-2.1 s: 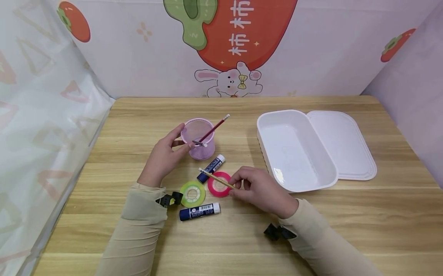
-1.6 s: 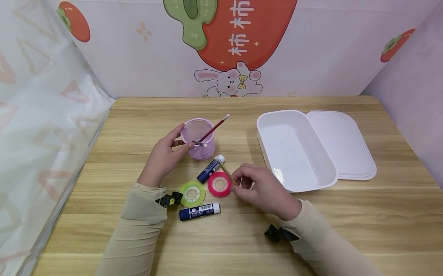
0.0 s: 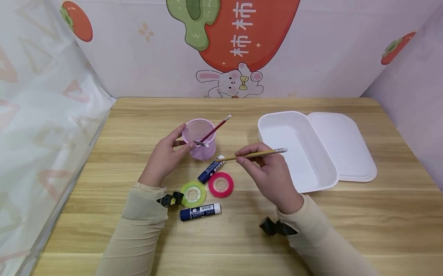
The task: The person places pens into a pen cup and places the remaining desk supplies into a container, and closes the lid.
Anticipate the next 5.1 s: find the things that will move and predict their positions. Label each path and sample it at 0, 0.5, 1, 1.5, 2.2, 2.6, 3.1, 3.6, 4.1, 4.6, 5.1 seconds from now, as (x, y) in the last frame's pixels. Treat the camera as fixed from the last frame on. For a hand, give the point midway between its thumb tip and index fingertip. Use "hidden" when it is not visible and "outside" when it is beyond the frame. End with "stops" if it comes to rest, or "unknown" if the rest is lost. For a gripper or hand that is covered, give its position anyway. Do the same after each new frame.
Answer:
yellow pencil: (252, 155) (249, 143) (241, 138) (231, 129) (222, 134) (211, 137) stops
right hand: (238, 157) (239, 142) (232, 138) (223, 129) (219, 131) (220, 132) (223, 132) (226, 135) (233, 134) (239, 138) (254, 143)

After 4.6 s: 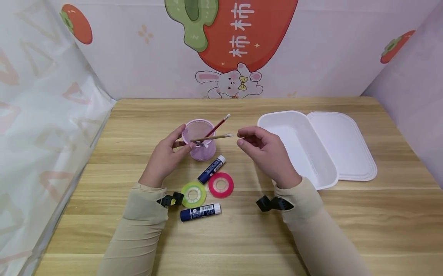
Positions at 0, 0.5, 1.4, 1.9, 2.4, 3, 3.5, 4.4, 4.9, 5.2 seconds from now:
right hand: (238, 138) (253, 143) (287, 138) (303, 133) (307, 134) (314, 132) (317, 134) stops

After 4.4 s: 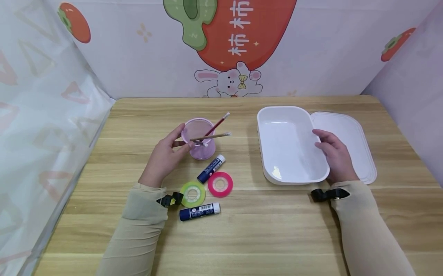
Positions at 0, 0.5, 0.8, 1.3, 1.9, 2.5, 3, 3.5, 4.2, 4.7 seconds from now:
blue and white glue stick: (211, 169) (211, 169) (211, 169) (211, 169) (211, 169) (212, 168) (210, 165) (220, 162) (241, 157) (261, 161)
left hand: (188, 132) (189, 132) (181, 133) (186, 153) (201, 174) (205, 178) (204, 175) (212, 173) (230, 163) (249, 163)

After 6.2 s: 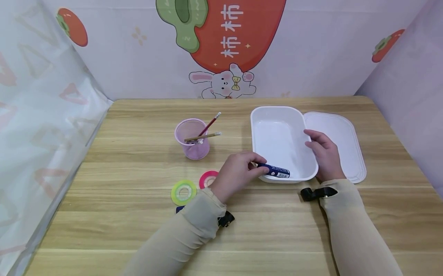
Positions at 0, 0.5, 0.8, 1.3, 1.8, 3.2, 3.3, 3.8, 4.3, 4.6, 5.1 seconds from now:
left hand: (269, 169) (274, 172) (275, 172) (275, 173) (272, 176) (213, 197) (208, 197) (193, 205) (188, 209) (187, 212) (190, 215)

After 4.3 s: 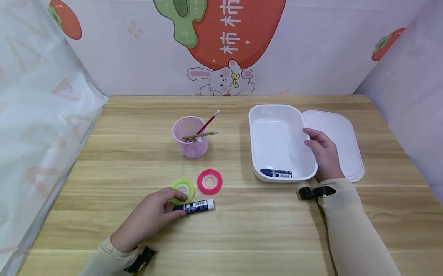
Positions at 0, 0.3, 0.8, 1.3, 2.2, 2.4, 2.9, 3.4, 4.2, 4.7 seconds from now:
blue and white glue stick: (194, 207) (193, 208) (194, 210) (198, 207) (209, 196) (212, 193) (230, 185) (243, 180) (261, 177) (274, 171)
left hand: (186, 209) (185, 211) (188, 214) (192, 212) (201, 201) (203, 199) (218, 190) (231, 183) (248, 176) (261, 169)

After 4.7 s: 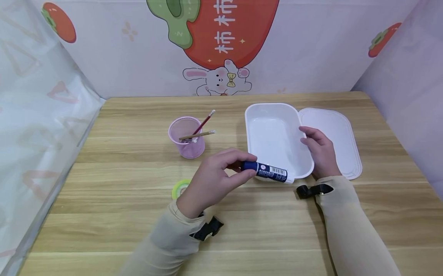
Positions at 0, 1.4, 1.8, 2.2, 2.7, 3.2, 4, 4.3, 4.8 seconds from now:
left hand: (257, 168) (259, 164) (258, 164) (256, 164) (260, 167) (266, 172) (267, 176) (266, 174) (249, 168)

